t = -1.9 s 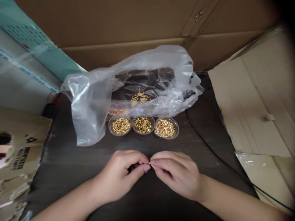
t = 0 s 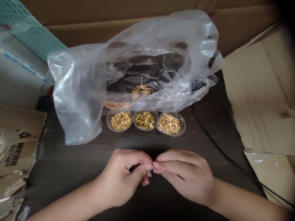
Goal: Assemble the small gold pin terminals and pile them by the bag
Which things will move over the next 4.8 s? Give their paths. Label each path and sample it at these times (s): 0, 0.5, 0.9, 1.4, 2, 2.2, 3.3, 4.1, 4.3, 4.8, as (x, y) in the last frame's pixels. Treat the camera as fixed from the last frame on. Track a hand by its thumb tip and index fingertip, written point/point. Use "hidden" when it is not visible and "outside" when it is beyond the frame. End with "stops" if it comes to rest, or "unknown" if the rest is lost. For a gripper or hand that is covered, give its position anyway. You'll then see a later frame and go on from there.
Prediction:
small gold pin terminal piece: (152, 163) (152, 162) (153, 163) (153, 168) (151, 164) (151, 163) (161, 153) (161, 155) (161, 154) (162, 158)
small gold pin terminal piece: (155, 164) (155, 162) (158, 164) (155, 168) (154, 163) (153, 162) (164, 153) (164, 155) (164, 154) (165, 157)
left hand: (153, 163)/(153, 176) (150, 164)/(151, 168) (148, 164)/(152, 167) (149, 167)/(153, 172) (147, 169)/(150, 170) (148, 165)/(149, 168) (157, 154)/(149, 162) (153, 158)/(149, 164) (155, 156)/(150, 165) (156, 160)/(153, 169)
right hand: (155, 167)/(154, 170) (160, 161)/(154, 163) (159, 164)/(155, 166) (158, 168)/(158, 177) (156, 165)/(162, 174) (156, 164)/(159, 170) (168, 154)/(180, 162) (169, 158)/(182, 163) (168, 156)/(181, 163) (168, 160)/(179, 167)

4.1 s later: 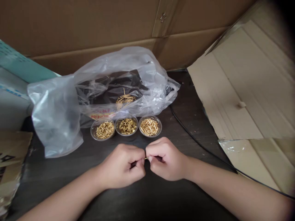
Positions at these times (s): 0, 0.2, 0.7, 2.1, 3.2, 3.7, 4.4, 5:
small gold pin terminal piece: (145, 158) (145, 157) (146, 161) hidden (151, 160) (148, 156) stops
small gold pin terminal piece: (147, 158) (147, 157) (148, 159) hidden (156, 159) (153, 154) stops
left hand: (139, 162)/(134, 168) (140, 160)/(136, 169) (141, 164)/(139, 173) (148, 159)/(146, 164) (152, 165)/(150, 166) (147, 157)/(148, 165) (147, 158)/(149, 166) (146, 158)/(147, 167)
right hand: (152, 159)/(163, 162) (151, 158)/(162, 162) (151, 162)/(160, 167) (150, 155)/(146, 155) (157, 156)/(159, 163) (157, 152)/(152, 155) (157, 156)/(157, 161) (157, 154)/(155, 160)

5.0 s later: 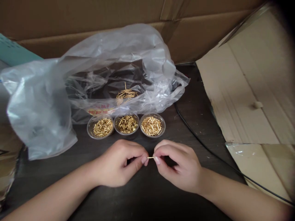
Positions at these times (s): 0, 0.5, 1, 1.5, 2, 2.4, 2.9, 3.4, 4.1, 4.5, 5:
small gold pin terminal piece: (149, 158) (149, 157) (149, 160) (149, 159) (149, 158) (148, 159) (148, 159) (150, 157) (150, 159) (153, 164) (151, 162)
small gold pin terminal piece: (152, 158) (152, 157) (152, 160) (152, 159) (152, 157) (152, 159) (152, 159) (153, 160) (152, 160) (159, 163) (155, 163)
right hand: (158, 156)/(156, 163) (157, 155)/(155, 163) (153, 157)/(156, 164) (153, 156)/(155, 163) (157, 156)/(154, 162) (159, 158)/(155, 165) (158, 158)/(155, 166) (157, 159)/(156, 166) (157, 162)/(155, 169) (164, 164)/(169, 171) (160, 163)/(166, 169)

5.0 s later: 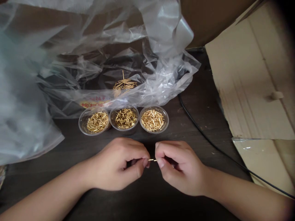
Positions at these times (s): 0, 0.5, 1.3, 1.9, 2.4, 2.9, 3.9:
small gold pin terminal piece: (151, 160) (151, 160) (152, 161) (154, 166) (152, 155) (151, 160) (152, 165)
small gold pin terminal piece: (155, 161) (155, 160) (155, 162) (158, 166) (154, 155) (154, 161) (154, 166)
left hand: (144, 162)/(146, 172) (148, 160)/(149, 171) (147, 162)/(146, 174) (151, 166)/(150, 180) (146, 160)/(148, 170) (146, 163)/(144, 175) (147, 166)/(146, 179)
right hand: (161, 161)/(167, 168) (159, 159)/(166, 168) (162, 162)/(165, 173) (165, 168)/(164, 180) (157, 155)/(161, 167) (159, 164)/(163, 175) (160, 168)/(169, 179)

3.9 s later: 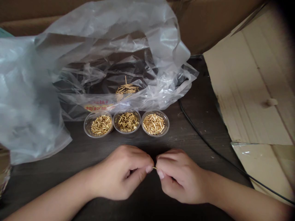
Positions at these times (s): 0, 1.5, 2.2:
small gold pin terminal piece: (153, 168) (150, 158) (150, 163)
small gold pin terminal piece: (156, 168) (154, 159) (153, 163)
left hand: (148, 168)/(147, 181) (147, 161)/(147, 169) (150, 167)/(148, 173)
right hand: (162, 170)/(170, 181) (159, 158)/(158, 162) (156, 162)/(153, 169)

